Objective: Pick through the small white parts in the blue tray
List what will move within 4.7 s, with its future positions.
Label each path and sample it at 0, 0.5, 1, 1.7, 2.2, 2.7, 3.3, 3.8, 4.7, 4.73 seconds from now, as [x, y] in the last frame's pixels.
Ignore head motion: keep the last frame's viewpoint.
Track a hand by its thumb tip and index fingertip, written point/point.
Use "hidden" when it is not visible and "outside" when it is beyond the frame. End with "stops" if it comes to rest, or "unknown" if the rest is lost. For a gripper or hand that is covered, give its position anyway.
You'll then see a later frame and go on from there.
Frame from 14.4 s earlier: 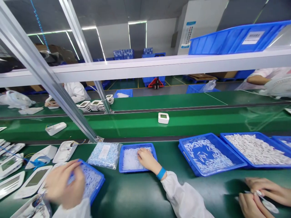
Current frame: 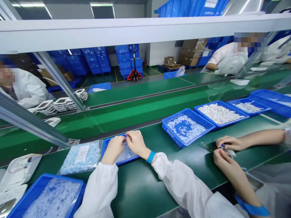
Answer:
left hand: [121, 143]/[126, 142] [121, 143]/[125, 142] [122, 143]/[126, 142] [127, 135]/[128, 134] [126, 136]/[129, 135] [120, 143]/[123, 143] [124, 140]/[126, 138] [129, 134]/[129, 135] stops
right hand: [128, 137]/[125, 136] [129, 141]/[125, 143] [131, 143]/[127, 145] [129, 132]/[127, 133] [129, 134]/[126, 133] [128, 138]/[129, 139] [131, 137]/[131, 140] [128, 130]/[130, 134] stops

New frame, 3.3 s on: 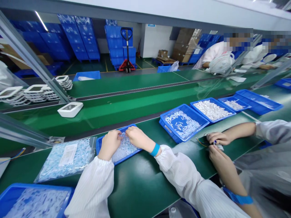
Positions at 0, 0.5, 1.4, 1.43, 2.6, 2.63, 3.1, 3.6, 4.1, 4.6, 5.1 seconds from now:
left hand: [120, 137]/[122, 135] [126, 131]/[125, 132] [125, 129]/[125, 131] [124, 130]/[125, 131] [123, 130]/[125, 131] [124, 130]/[125, 131] [123, 130]/[125, 131] [121, 132]/[125, 136] [122, 131]/[125, 132] [121, 131]/[124, 133] [120, 133]/[125, 135]
right hand: [128, 134]/[127, 136] [126, 127]/[127, 131] [125, 127]/[129, 132] [125, 128]/[129, 132] [125, 128]/[128, 133] [125, 127]/[128, 133] [127, 126]/[130, 131] [125, 128]/[129, 133] [128, 124]/[127, 129] [125, 127]/[127, 134] [125, 129]/[128, 135]

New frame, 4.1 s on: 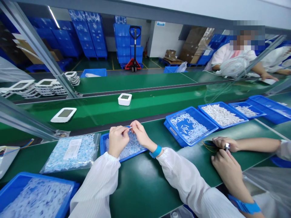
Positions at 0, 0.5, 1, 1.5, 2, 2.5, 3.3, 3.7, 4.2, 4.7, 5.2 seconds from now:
small translucent white plastic part: [130, 127] [129, 129] [129, 131] [130, 128] [128, 127] [130, 128] [137, 125] [187, 134] hidden hidden hidden
left hand: [127, 130]/[130, 132] [126, 130]/[128, 132] [125, 132]/[130, 134] [127, 129]/[130, 130] [125, 127]/[128, 126] [126, 130]/[130, 132] [130, 131]/[132, 126] [131, 137]/[137, 132] [122, 152]/[126, 146] [120, 143]/[125, 140] [126, 133]/[128, 134]
right hand: [133, 123]/[131, 129] [130, 127]/[132, 133] [130, 128]/[132, 134] [132, 124]/[132, 132] [131, 127]/[130, 130] [130, 128]/[133, 131] [141, 122]/[141, 126] [189, 134]/[185, 133] [178, 148]/[173, 145] [137, 141]/[136, 142] [135, 131]/[133, 135]

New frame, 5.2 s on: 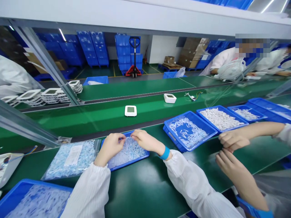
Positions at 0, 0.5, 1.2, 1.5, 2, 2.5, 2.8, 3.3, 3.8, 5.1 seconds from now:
left hand: [125, 139]/[127, 139] [124, 135]/[127, 135] [127, 137]/[130, 133] [128, 136]/[130, 137] [129, 137]/[129, 137] [129, 136]/[128, 138] [128, 136]/[129, 138] [128, 139]/[130, 140] [127, 140]/[129, 142] [127, 137]/[129, 138]
right hand: [133, 136]/[131, 140] [129, 132]/[130, 134] [128, 134]/[129, 137] [129, 134]/[131, 138] [130, 132]/[129, 133] [130, 132]/[131, 136] [130, 133]/[132, 138] [131, 139]/[130, 143] [131, 138]/[130, 142] [131, 131]/[133, 136]

